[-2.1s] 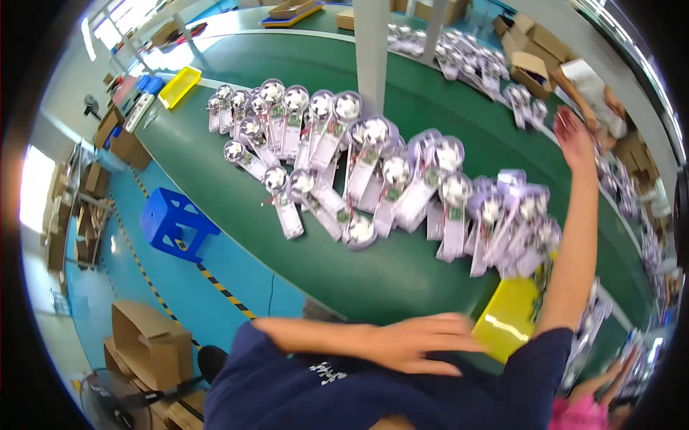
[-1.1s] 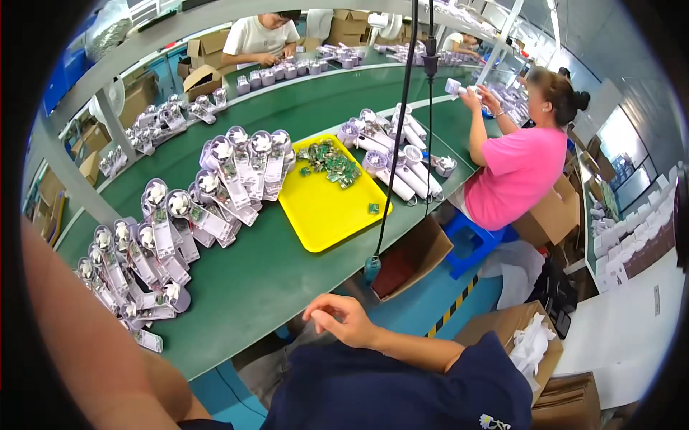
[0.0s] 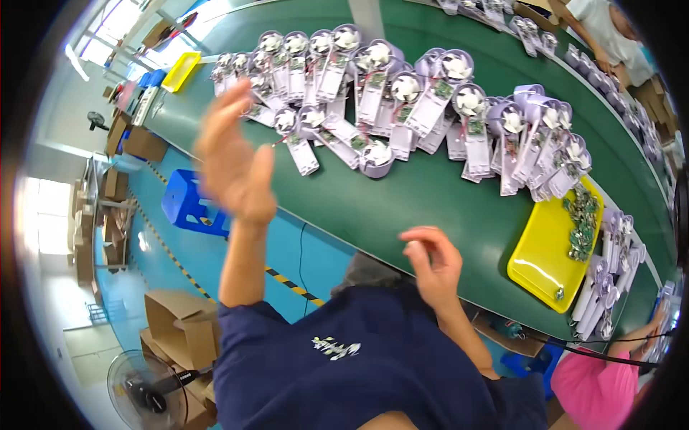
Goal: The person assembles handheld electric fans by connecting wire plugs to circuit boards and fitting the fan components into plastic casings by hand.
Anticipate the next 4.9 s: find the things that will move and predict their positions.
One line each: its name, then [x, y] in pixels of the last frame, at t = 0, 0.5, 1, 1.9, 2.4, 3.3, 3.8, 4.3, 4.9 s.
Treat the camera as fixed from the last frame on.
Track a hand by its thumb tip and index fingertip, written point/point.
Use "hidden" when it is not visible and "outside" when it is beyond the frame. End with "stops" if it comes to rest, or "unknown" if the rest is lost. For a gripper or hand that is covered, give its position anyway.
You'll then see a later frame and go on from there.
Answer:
lavender handheld fan assembly: [358, 144] [358, 144] [349, 147] [415, 231] [419, 228] [425, 209] [439, 217] stops
left hand: [260, 153]/[235, 111] [337, 154]/[340, 129] [339, 156]/[353, 128] [411, 229]/[414, 213] [411, 221]/[413, 212] [401, 207]/[383, 171] [440, 220]/[420, 182] [437, 214]/[422, 180] [436, 216]/[423, 178]
right hand: [401, 253]/[395, 244] [240, 399]/[239, 395] [452, 216]/[446, 211] [427, 224]/[427, 218] [432, 223]/[427, 213] [441, 221]/[442, 210] [450, 217]/[452, 208] [459, 221]/[461, 212] [461, 213]/[465, 202]

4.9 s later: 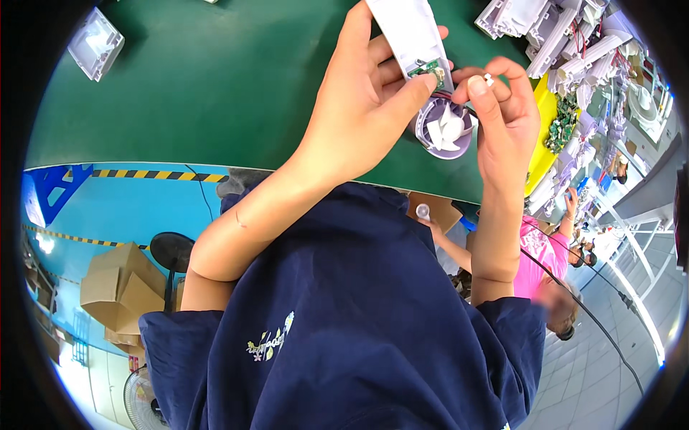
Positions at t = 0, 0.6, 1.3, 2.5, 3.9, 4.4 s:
lavender handheld fan assembly: [425, 71] [427, 71] [432, 75] [435, 78] [423, 90] [423, 87]
left hand: [427, 79]/outside [429, 81]/outside [435, 94]/outside [440, 88]/[402, 10] [438, 98]/[414, 44] [438, 94]/[413, 45]
right hand: [473, 84]/[474, 61] [459, 94]/[463, 77] [459, 86]/[467, 78] [461, 90]/[464, 83] [454, 102]/[460, 80] [454, 92]/[457, 78]

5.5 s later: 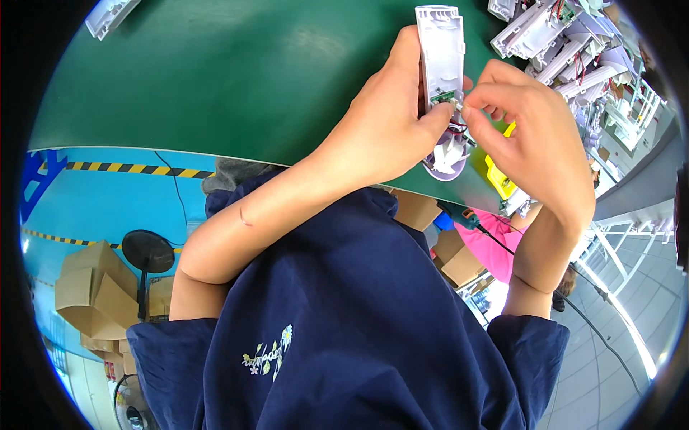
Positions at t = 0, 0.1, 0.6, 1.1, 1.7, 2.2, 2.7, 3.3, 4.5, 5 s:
lavender handheld fan assembly: [444, 97] [445, 98] [449, 100] [446, 100] [439, 102] [440, 105] [443, 107] [441, 110] [494, 132] [494, 132]
lavender handheld fan assembly: hidden hidden hidden hidden hidden hidden hidden outside outside [288, 31]
left hand: [449, 105]/[443, 53] [446, 105]/[442, 47] [441, 110]/[443, 48] [454, 111]/[436, 63] [453, 110]/[430, 72] [437, 106]/[441, 59] [440, 114]/[446, 72] [434, 121]/[442, 55] unknown
right hand: [474, 108]/[479, 112] [474, 109]/[478, 112] [475, 109]/[478, 111] [472, 115]/[475, 116] [462, 115]/[464, 115] [457, 116]/[459, 111] [461, 115]/[463, 105] [462, 120]/[464, 115] outside [307, 43]/[272, 29]

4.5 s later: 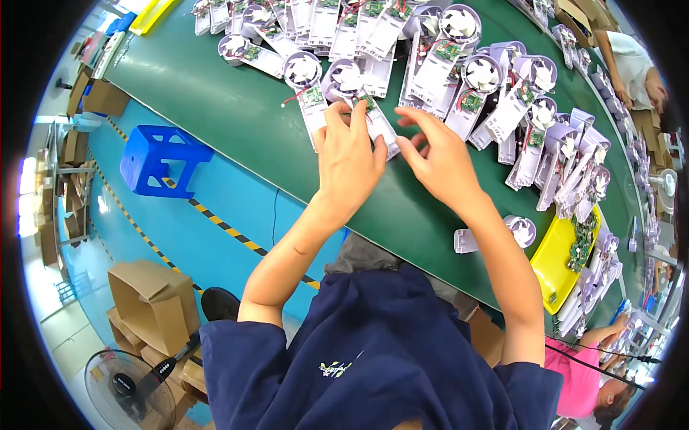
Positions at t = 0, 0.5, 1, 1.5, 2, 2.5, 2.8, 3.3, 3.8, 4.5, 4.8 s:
lavender handheld fan assembly: [364, 106] [397, 183] [433, 217] [449, 217] [458, 214] [456, 213] [457, 213] [457, 213] [457, 212] [455, 207] [450, 210]
left hand: [376, 139]/[365, 102] [376, 218]/[374, 175] [421, 227]/[410, 189] [431, 227]/[426, 202] [436, 228]/[433, 208] [437, 230]/[433, 211] [438, 228]/[434, 212] [438, 229]/[433, 212] [438, 226]/[434, 212] [440, 217]/[433, 202] [435, 219]/[429, 200]
right hand: [405, 146]/[401, 115] [406, 190]/[392, 181] [438, 219]/[437, 209] [444, 224]/[448, 223] [454, 223]/[459, 222] [448, 220]/[454, 221] [451, 223]/[454, 218] [449, 221]/[452, 217] [450, 217]/[451, 213] [453, 216]/[454, 208] [450, 217]/[445, 205]

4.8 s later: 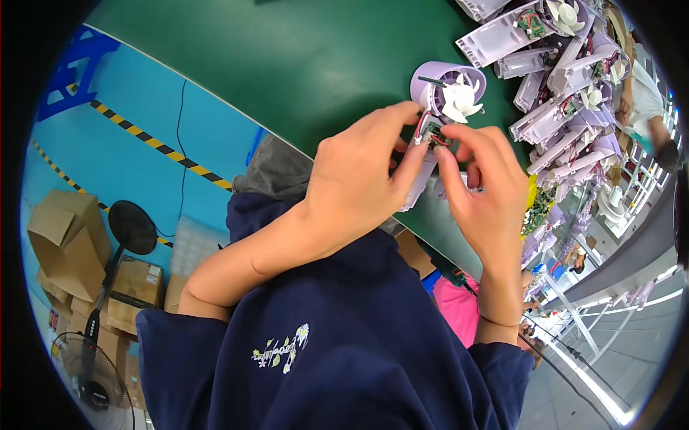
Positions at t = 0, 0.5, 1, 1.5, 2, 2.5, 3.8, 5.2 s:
lavender handheld fan assembly: [432, 134] [423, 143] [428, 136] [425, 127] [427, 119] [427, 121] [421, 120] [483, 170]
left hand: [418, 144]/[416, 115] [404, 143]/[405, 95] [411, 141]/[419, 104] [399, 120]/[421, 92] [388, 113]/[398, 107] [388, 114]/[392, 123] [397, 107]/[400, 100] [442, 153]/[437, 153]
right hand: [442, 151]/[444, 133] [438, 141]/[431, 124] [449, 135]/[443, 121] [450, 130]/[450, 119] [451, 116]/[455, 109] [468, 133]/[464, 127] [444, 110]/[448, 99] [450, 203]/[467, 194]

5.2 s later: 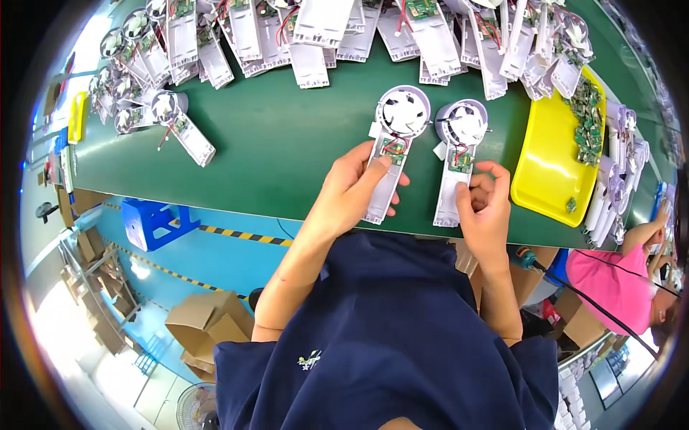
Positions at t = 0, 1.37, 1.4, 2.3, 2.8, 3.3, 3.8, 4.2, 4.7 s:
lavender handheld fan assembly: [460, 161] [472, 158] [478, 158] [491, 166] stops
lavender handheld fan assembly: [392, 152] [453, 161] [452, 161] [458, 166] stops
lavender handheld fan assembly: [181, 126] [181, 126] [181, 126] [181, 126] [253, 162] [335, 204] [295, 177] [280, 182] [273, 189]
left hand: [384, 156]/[398, 155] [409, 160]/[411, 150] [403, 164]/[403, 153] [172, 137]/[167, 132] [189, 146]/[187, 141] [300, 181]/[294, 167] [323, 188]/[324, 164] [317, 188]/[314, 173] [322, 189]/[325, 178]
right hand: [459, 185]/[475, 165] [455, 182]/[467, 165] [455, 183]/[470, 166] [377, 224]/[386, 208] [356, 212]/[356, 189] [300, 201]/[298, 179] [373, 178]/[370, 154] [342, 192]/[338, 175] [340, 184]/[338, 172]

